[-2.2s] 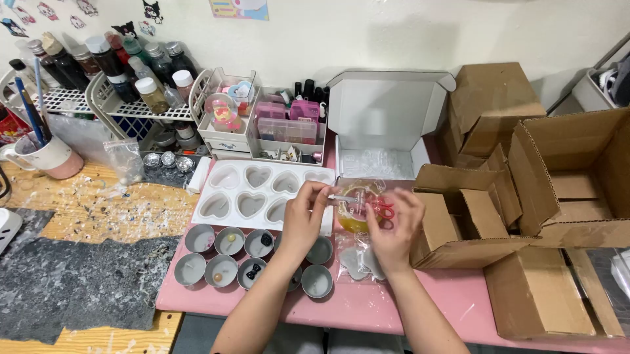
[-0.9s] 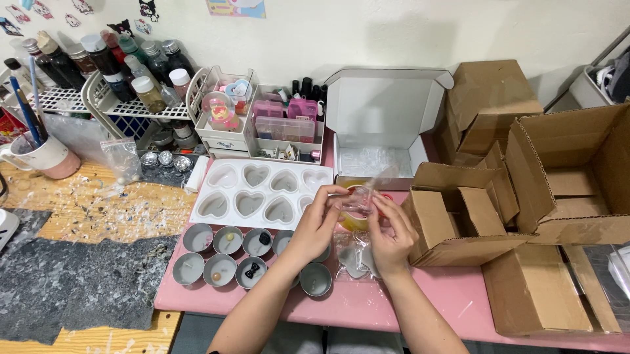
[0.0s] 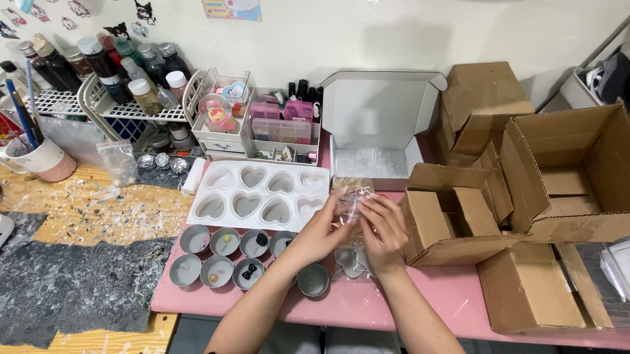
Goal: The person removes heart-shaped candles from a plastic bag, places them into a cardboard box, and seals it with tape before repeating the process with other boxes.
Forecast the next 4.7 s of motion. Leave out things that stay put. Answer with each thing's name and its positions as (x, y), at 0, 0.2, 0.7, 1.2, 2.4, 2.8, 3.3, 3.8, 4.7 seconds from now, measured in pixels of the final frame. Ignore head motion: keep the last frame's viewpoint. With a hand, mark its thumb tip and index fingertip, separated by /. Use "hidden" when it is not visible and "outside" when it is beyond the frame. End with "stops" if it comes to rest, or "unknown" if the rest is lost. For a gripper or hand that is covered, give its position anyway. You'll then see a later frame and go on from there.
clear plastic bag: (350, 202) (351, 204) (298, 174) (275, 190) (281, 192) (280, 192) (279, 194) (279, 191) (353, 189)
grey heart-shaped candle: (281, 184) (281, 184) (281, 184) (281, 184) (281, 184) (278, 183) (281, 182) (316, 161) (380, 205)
left hand: (351, 225)/(346, 188) (341, 216)/(347, 198) (290, 181)/(309, 182) (277, 202)/(274, 205) (286, 215)/(284, 206) (288, 215)/(288, 201) (288, 214)/(286, 201) (285, 207)/(285, 189) (349, 192)/(350, 193)
right hand: (359, 214)/(360, 203) (355, 215)/(357, 206) (331, 223)/(331, 212) (293, 188)/(294, 178) (278, 170)/(282, 164) (277, 171)/(277, 158) (278, 176)/(282, 176) (326, 153)/(323, 150) (379, 198)/(378, 198)

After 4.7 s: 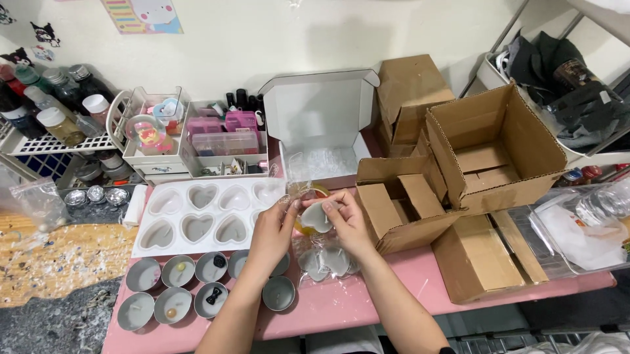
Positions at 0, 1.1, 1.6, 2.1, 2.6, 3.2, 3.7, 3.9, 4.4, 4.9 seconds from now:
grey heart-shaped candle: (316, 217) (319, 205) (314, 209) (314, 208) (309, 208) (310, 208) (314, 202) stops
left hand: (297, 203)/(299, 203) (307, 209)/(311, 211) (306, 218)/(305, 213) (309, 221)/(308, 211) (311, 229)/(308, 225) (309, 228)/(302, 230) (314, 219)/(310, 203) (311, 215)/(308, 200) (314, 215)/(301, 189) (314, 211)/(279, 186)

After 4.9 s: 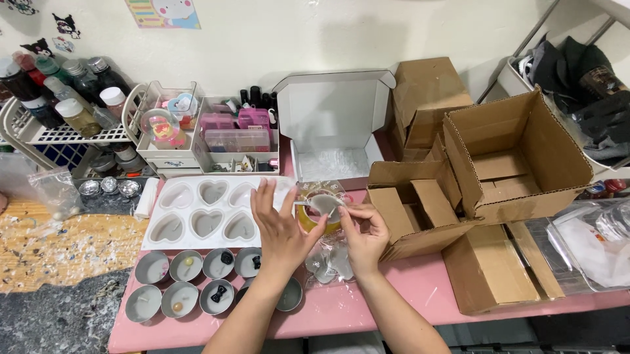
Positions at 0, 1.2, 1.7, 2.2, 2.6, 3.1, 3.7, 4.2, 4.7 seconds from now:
clear plastic bag: (322, 199) (316, 199) (313, 200) (314, 199) (319, 199) (318, 198) (305, 194) (323, 209) (322, 221)
grey heart-shaped candle: (325, 206) (318, 202) (315, 202) (316, 201) (322, 200) (319, 199) (307, 195) (323, 210) (320, 227)
left hand: (324, 214)/(291, 189) (314, 214)/(307, 211) (315, 216)/(309, 212) (316, 215)/(310, 208) (323, 222)/(323, 212) (327, 224)/(326, 215) (320, 219)/(322, 210) (315, 214)/(311, 202) (314, 216)/(313, 201)
right hand: (342, 212)/(348, 212) (328, 214)/(325, 192) (326, 215)/(323, 190) (332, 211)/(326, 198) (342, 206)/(341, 205) (340, 209)/(338, 209) (342, 211)/(327, 197) (341, 207)/(339, 198) (347, 209)/(338, 204)

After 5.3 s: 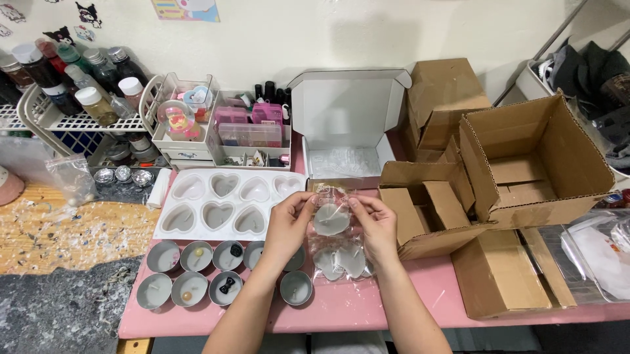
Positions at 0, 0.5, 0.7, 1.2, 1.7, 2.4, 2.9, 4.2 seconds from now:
clear plastic bag: (332, 215) (334, 224) (335, 228) (335, 229) (334, 227) (331, 221) (343, 236) (360, 262)
grey heart-shaped candle: (332, 219) (334, 231) (335, 237) (335, 237) (334, 235) (331, 225) (345, 244) (354, 264)
left hand: (315, 201)/(319, 199) (321, 206)/(323, 194) (322, 207)/(327, 198) (318, 205)/(324, 200) (312, 206)/(325, 205) (320, 207)/(322, 199) (321, 212)/(328, 208) (331, 261)/(327, 261)
right hand: (354, 203)/(353, 195) (350, 206)/(352, 190) (353, 208)/(350, 195) (358, 210)/(347, 207) (360, 211)/(347, 207) (345, 213)/(342, 202) (353, 242)/(358, 220) (356, 276)/(359, 253)

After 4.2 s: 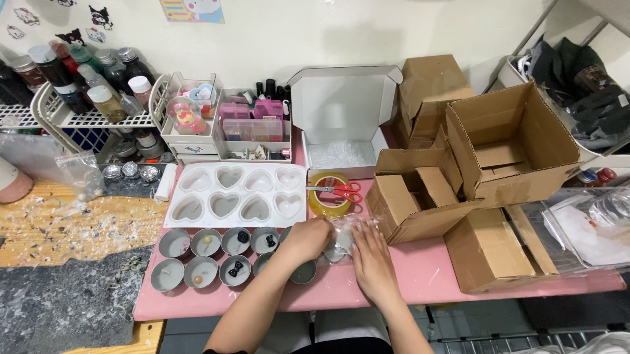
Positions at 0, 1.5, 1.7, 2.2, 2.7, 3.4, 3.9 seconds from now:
clear plastic bag: hidden (333, 155) (326, 147) (320, 163) (330, 182) (328, 186) (321, 185)
left hand: (330, 236)/(326, 237) (323, 210)/(311, 207) (320, 196)/(308, 202) (303, 178)/(309, 174) (318, 188)/(317, 177) (320, 187)/(321, 176) (300, 175)/(298, 170)
right hand: (354, 248)/(356, 228) (327, 150)/(329, 150) (325, 142)/(326, 139) (330, 192)/(324, 185) (350, 178)/(347, 171) (334, 191)/(334, 177) (336, 188)/(335, 178)

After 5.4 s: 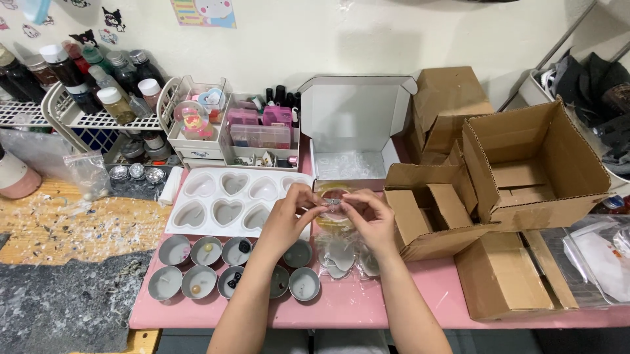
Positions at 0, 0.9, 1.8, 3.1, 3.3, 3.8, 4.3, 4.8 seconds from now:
white silicone heart mold: (244, 200) (244, 200) (244, 200) (235, 204) (232, 207) (232, 206) (227, 208) (235, 206)
clear plastic bag: (334, 209) (337, 217) (341, 228) (344, 222) stops
left hand: (322, 209)/(311, 196) (326, 215)/(327, 207) (330, 226)/(330, 217) (174, 208)/(170, 210) (169, 203)/(166, 207) (168, 202)/(170, 209) (171, 200)/(174, 204) (171, 201)/(164, 204)
right hand: (344, 207)/(346, 197) (347, 205)/(342, 198) (353, 206)/(342, 206) (197, 205)/(196, 201) (194, 204)/(198, 198) (198, 202)/(201, 198) (169, 229)/(173, 215) (182, 220)/(185, 216)

